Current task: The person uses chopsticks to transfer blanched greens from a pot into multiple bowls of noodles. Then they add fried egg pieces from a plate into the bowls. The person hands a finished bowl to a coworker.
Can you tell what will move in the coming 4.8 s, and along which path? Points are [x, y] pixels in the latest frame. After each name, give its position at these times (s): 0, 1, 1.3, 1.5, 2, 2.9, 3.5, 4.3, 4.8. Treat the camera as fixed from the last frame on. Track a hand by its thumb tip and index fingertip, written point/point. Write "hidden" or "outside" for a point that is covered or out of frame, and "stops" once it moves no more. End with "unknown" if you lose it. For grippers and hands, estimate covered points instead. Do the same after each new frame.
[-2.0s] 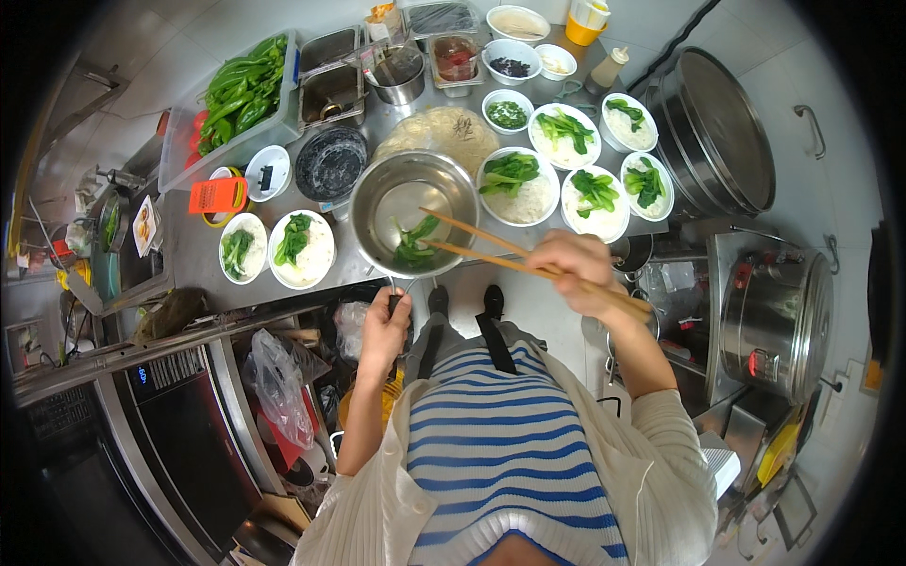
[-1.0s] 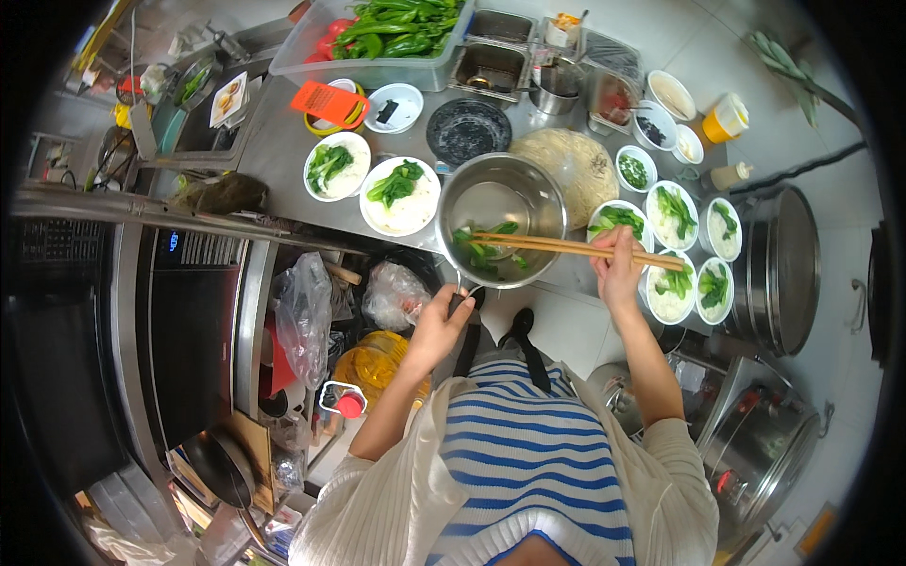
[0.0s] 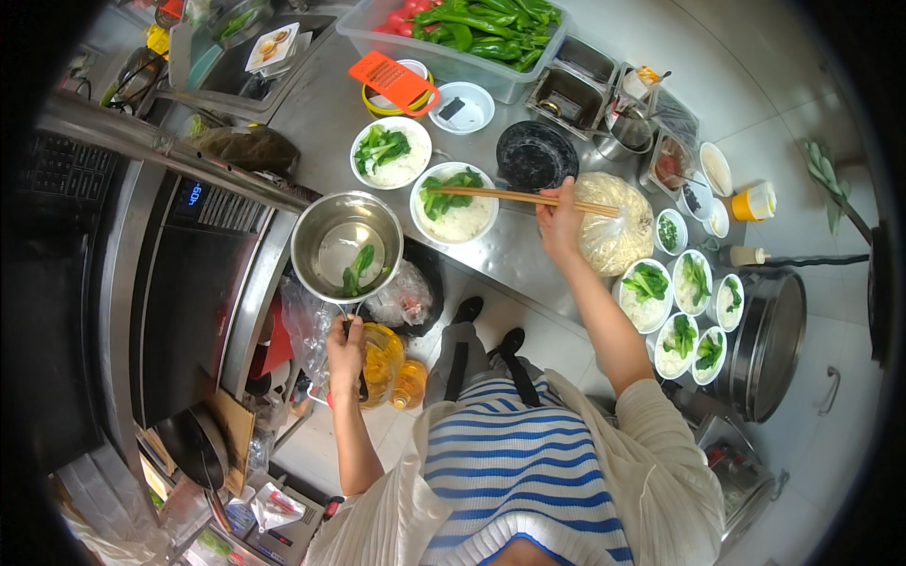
steel saucepan with black handle: [347, 248] [411, 241] [436, 242] [445, 243] [455, 239] [512, 235] [616, 265] [627, 251] [638, 268]
pair of long wooden chopsticks: [527, 198] [506, 278] [524, 255] [547, 278] [511, 345] [578, 311] [664, 319] [721, 342] [740, 398]
blanched green sprig: [360, 266] [360, 266] [410, 273] [421, 287] [421, 287] [483, 257] [627, 245] [731, 304] hidden
left hand: [358, 318]/[359, 321] [404, 328]/[402, 330] [422, 334]/[420, 333] [429, 336]/[426, 335] [438, 333]/[434, 331] [476, 327]/[469, 322] [558, 330]/[553, 328] [583, 309]/[578, 307] [585, 327]/[579, 326]
right hand: [569, 179]/[545, 193] [506, 294]/[506, 275] [550, 229]/[524, 251] [575, 264]/[543, 274] [510, 406]/[512, 335] [615, 302]/[589, 310] [708, 349]/[691, 347] [733, 345]/[719, 340] [768, 424]/[735, 398]

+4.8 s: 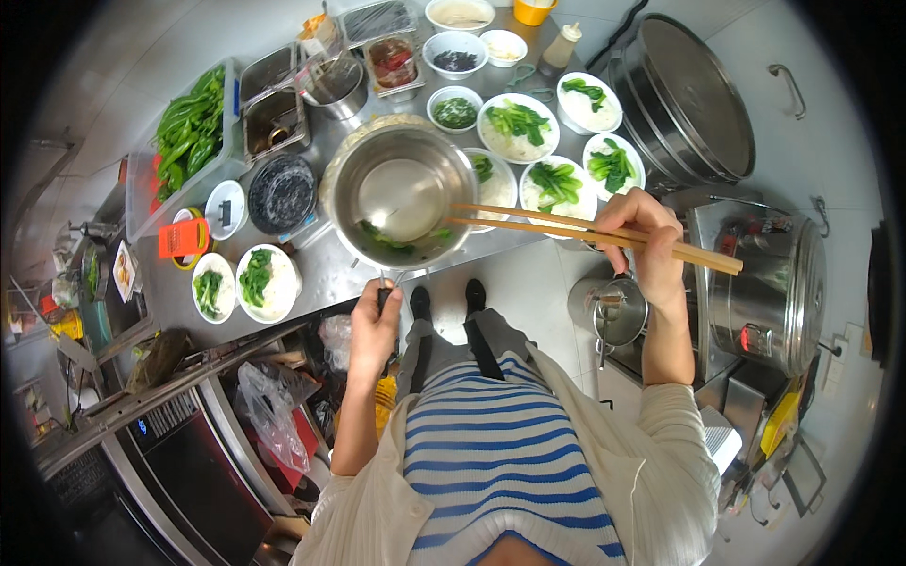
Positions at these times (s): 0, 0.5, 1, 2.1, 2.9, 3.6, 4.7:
steel saucepan with black handle: [403, 195] [444, 207] [457, 209] [450, 198] [500, 120] [473, 107] [517, 124]
pair of long wooden chopsticks: [597, 233] [569, 216] [533, 216] [515, 209] [672, 126] [665, 114] [644, 118]
small bunch of blanched greens: [385, 238] [385, 238] [405, 202] [398, 198] [572, 85] [581, 93] [581, 93]
left hand: [397, 294]/[396, 296] [417, 304]/[414, 302] [426, 306]/[422, 302] [408, 290]/[407, 289] [495, 195]/[491, 199] [487, 185]/[484, 190] [522, 208]/[517, 213]
right hand: [677, 237]/[605, 230] [585, 165]/[562, 208] [571, 182]/[534, 218] [531, 195]/[521, 205] [710, 138]/[690, 137] [671, 104]/[661, 113] [648, 117]/[627, 122]

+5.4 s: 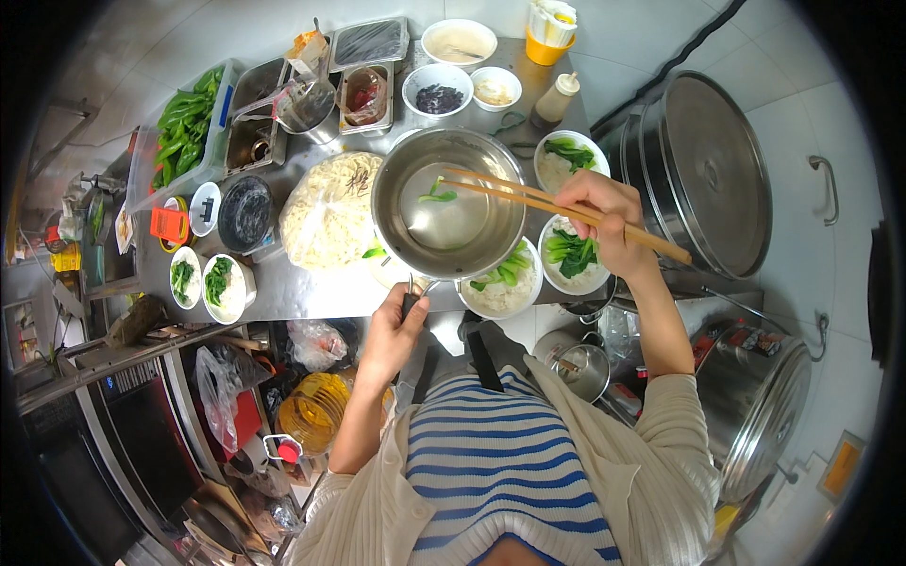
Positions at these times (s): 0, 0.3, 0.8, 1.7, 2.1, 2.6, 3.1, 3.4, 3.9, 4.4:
steel saucepan with black handle: [449, 204] [450, 204] [459, 202] [508, 177] [531, 169] [519, 167] stops
pair of long wooden chopsticks: [566, 209] [549, 215] [569, 178] [562, 232] [602, 236] [652, 215] [618, 218] [618, 220] [618, 223] [611, 234]
small green leaf scrap: [439, 195] [439, 195] [446, 177] [506, 146] [562, 140] [600, 154] hidden hidden hidden hidden
left hand: [426, 300]/[425, 301] [425, 301]/[424, 300] [432, 297]/[428, 297] [458, 251]/[452, 252] [475, 221]/[467, 227] [464, 214]/[456, 222] [463, 226]/[454, 231] stops
right hand: [587, 221]/[563, 211] [559, 220]/[544, 208] [589, 151]/[567, 177] [545, 249]/[570, 239] [584, 260]/[610, 254] [650, 211]/[646, 211] [627, 195]/[607, 212] [624, 195]/[604, 213] [626, 199]/[604, 216] [604, 205]/[598, 222]

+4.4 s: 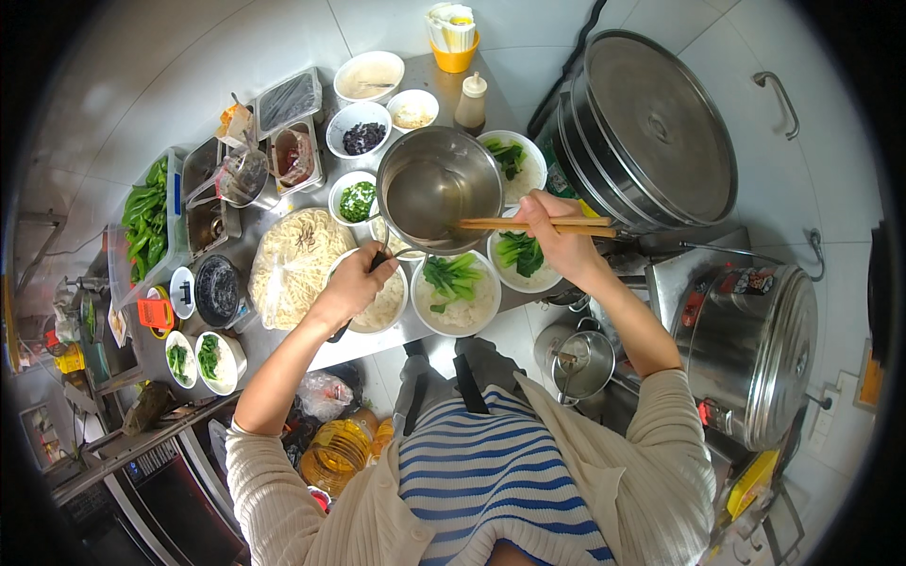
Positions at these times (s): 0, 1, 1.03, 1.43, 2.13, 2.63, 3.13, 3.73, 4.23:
steel saucepan with black handle: [442, 190] [445, 192] [446, 192] [449, 189] [423, 180] [283, 221] [120, 351] [92, 360] [97, 359]
pair of long wooden chopsticks: [538, 226] [542, 214] [543, 214] [532, 240] [564, 196] [567, 185] [454, 172] [194, 264] [150, 277]
left hand: [395, 264]/[389, 269] [399, 263]/[393, 268] [399, 264]/[393, 269] [401, 262]/[395, 267] [384, 246]/[381, 254] [285, 313]/[293, 313] [144, 382]/[146, 382] [106, 369]/[107, 372] [117, 364]/[116, 367]
right hand: [520, 200]/[525, 218] [533, 209]/[539, 212] [533, 208]/[540, 210] [511, 252]/[534, 240] [561, 191]/[568, 195] [572, 175]/[564, 185] [466, 174]/[461, 172] [188, 280]/[219, 262] [146, 314]/[157, 296]

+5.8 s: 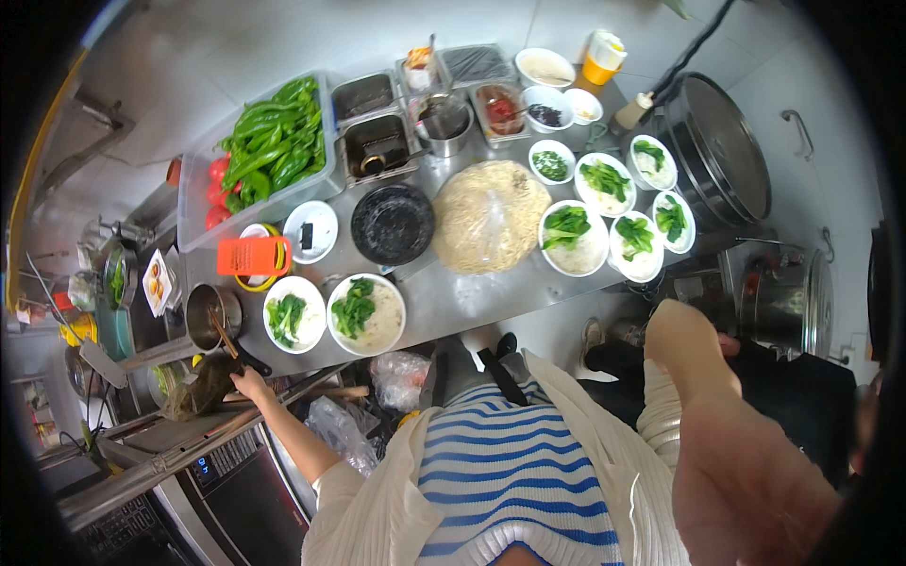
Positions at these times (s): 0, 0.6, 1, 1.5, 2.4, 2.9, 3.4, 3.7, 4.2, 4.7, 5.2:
pair of long wooden chopsticks: [224, 337] hidden hidden hidden hidden hidden hidden hidden hidden hidden [226, 314]
left hand: [246, 367]/[230, 370] [465, 388]/[459, 365] [483, 339]/[488, 327] [522, 341]/[525, 339] [525, 495]/[519, 495] [559, 440]/[554, 438] unknown

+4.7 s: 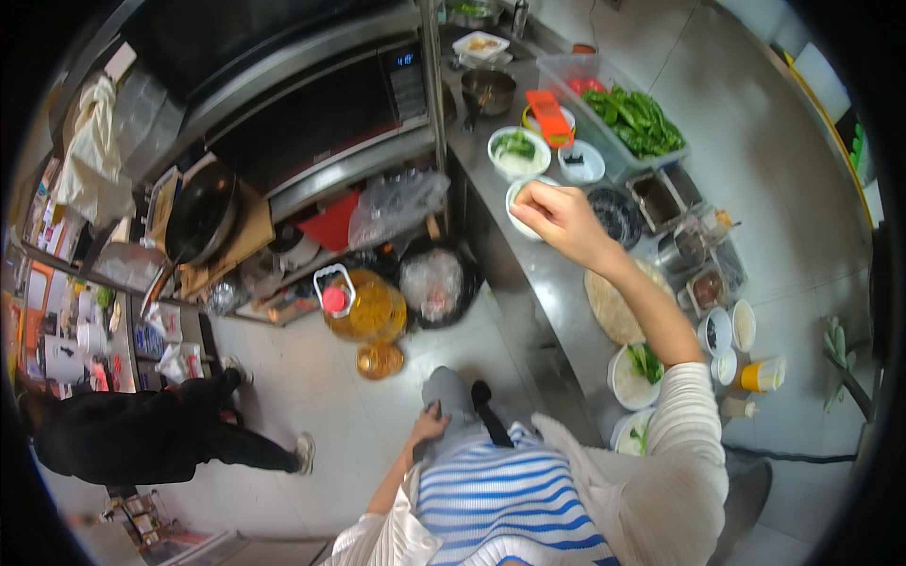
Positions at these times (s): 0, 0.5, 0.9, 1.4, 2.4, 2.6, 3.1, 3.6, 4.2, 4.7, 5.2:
pair of long wooden chopsticks: hidden [486, 102] [493, 89] [591, 184] [576, 372] [433, 391] [264, 449] [153, 524] [126, 544] [155, 496] [169, 439]
left hand: [449, 415]/[434, 401] [441, 380]/[429, 373] [429, 351]/[425, 347] unknown
right hand: [518, 211]/[529, 211] [488, 117]/[488, 100] [490, 91]/[498, 93] [594, 200]/[597, 206] [636, 409]/[617, 403] [539, 436]/[514, 417] [288, 466]/[290, 444] outside/[145, 548] outside [154, 520]/[162, 481] [161, 448]/[180, 433]

